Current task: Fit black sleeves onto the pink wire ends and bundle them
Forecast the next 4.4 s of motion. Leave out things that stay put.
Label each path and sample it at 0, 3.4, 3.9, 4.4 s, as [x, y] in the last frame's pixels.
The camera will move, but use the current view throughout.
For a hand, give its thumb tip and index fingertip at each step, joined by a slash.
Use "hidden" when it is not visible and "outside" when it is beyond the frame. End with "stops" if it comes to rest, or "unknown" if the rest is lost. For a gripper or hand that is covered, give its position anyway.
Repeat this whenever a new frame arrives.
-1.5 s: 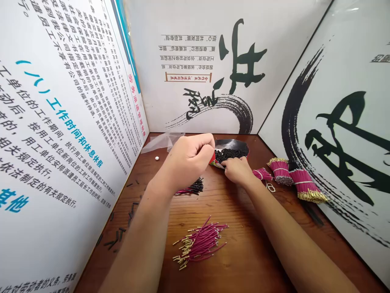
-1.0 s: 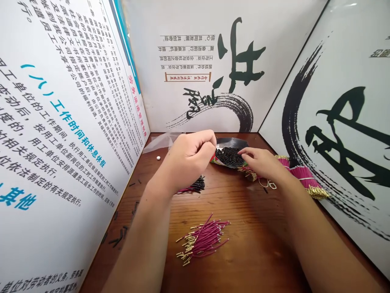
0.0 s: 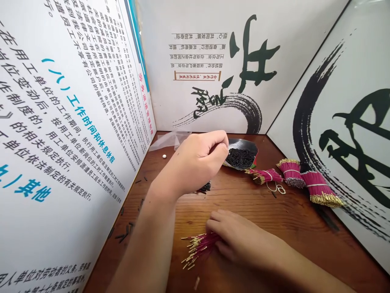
small bunch of pink wires with gold tips: [211, 237] [224, 198] [223, 198] [228, 194]
right hand: [219, 242]/[215, 242] [220, 203]/[222, 208] [219, 202]/[222, 210] unknown

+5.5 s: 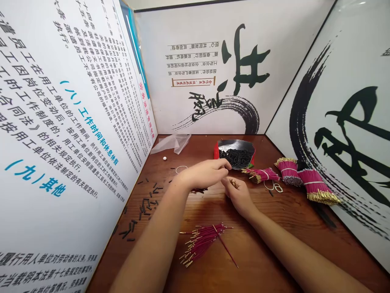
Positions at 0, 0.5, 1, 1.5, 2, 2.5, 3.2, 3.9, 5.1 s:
small bunch of pink wires with gold tips: [234, 184] [251, 183] [242, 181] [229, 176] [234, 182] [233, 182] [227, 176] [223, 172] [222, 171]
left hand: [225, 171]/[231, 172] [239, 198]/[247, 183] [237, 194]/[241, 196] [236, 179]/[229, 183] [234, 190]/[233, 193] [233, 190]/[234, 192] [229, 185]/[229, 184] [231, 176]/[228, 174] [233, 172]/[227, 175]
right hand: [221, 177]/[230, 191] [244, 172]/[241, 189] [238, 170]/[232, 178] [245, 163]/[240, 156] [233, 160]/[228, 158] [226, 160]/[224, 156] [225, 151]/[223, 154] [238, 167]/[237, 166] [233, 169]/[231, 168]

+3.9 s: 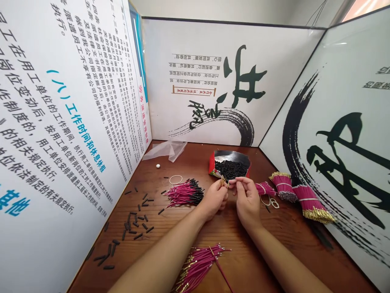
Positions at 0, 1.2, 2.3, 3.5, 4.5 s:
right hand: [238, 180]/[236, 179] [233, 182]/[230, 181] [231, 185]/[227, 181] [231, 186]/[230, 179] [227, 168]/[227, 171]

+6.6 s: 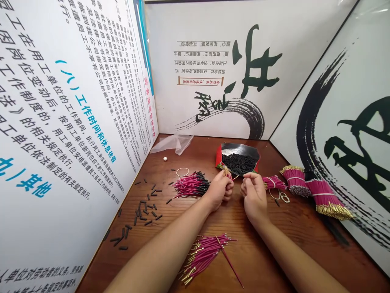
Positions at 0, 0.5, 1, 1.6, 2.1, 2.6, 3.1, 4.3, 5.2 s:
left hand: [234, 180]/[228, 177] [235, 181]/[231, 177] [237, 183]/[233, 178] [240, 184]/[234, 179] [243, 183]/[236, 180] [238, 181]/[232, 178] [239, 177]/[231, 178] [232, 179]/[228, 176] [227, 180]/[226, 180]
right hand: [247, 174]/[245, 175] [244, 174]/[241, 176] [244, 174]/[246, 176] [246, 176]/[247, 176] [245, 176]/[247, 176] [238, 176]/[244, 174] [236, 177]/[240, 177] [238, 180]/[238, 173] [239, 165]/[235, 163]

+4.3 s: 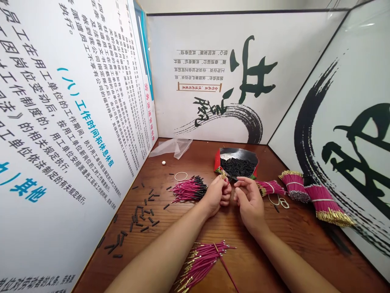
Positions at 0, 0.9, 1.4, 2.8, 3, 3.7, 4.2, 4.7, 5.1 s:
left hand: [230, 186]/[226, 183] [225, 187]/[224, 186] [223, 180]/[227, 186] [237, 179]/[229, 183] [238, 181]/[231, 183] [232, 181]/[225, 184] [229, 182]/[225, 184] [230, 186]/[225, 181] [231, 187]/[227, 182]
right hand: [236, 186]/[237, 180] [238, 171]/[233, 169] [234, 157]/[231, 159] [241, 176]/[234, 179] [240, 176]/[232, 178] [232, 180]/[233, 181] [233, 181]/[231, 178] stops

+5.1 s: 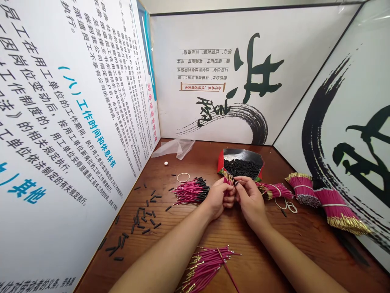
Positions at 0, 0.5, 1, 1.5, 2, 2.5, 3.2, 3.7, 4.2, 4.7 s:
small bunch of pink wires with gold tips: [229, 180] [229, 180] [229, 180] [225, 181] [216, 179] [215, 178] [221, 178] [224, 177] [221, 178] [219, 178]
left hand: [235, 190]/[231, 185] [236, 192]/[230, 185] [238, 185]/[233, 185] [231, 188]/[229, 187] [219, 181]/[216, 181] [219, 180]/[217, 179] [225, 181]/[224, 183] [230, 180]/[226, 184] [231, 177]/[225, 181] [232, 174]/[226, 177]
right hand: [236, 182]/[234, 180] [237, 183]/[237, 186] [238, 183]/[238, 186] [238, 184]/[238, 186] [227, 201]/[231, 208] [226, 196]/[225, 200] [228, 192]/[231, 203] [234, 172]/[227, 167] [235, 175]/[232, 174] [234, 177]/[230, 172]

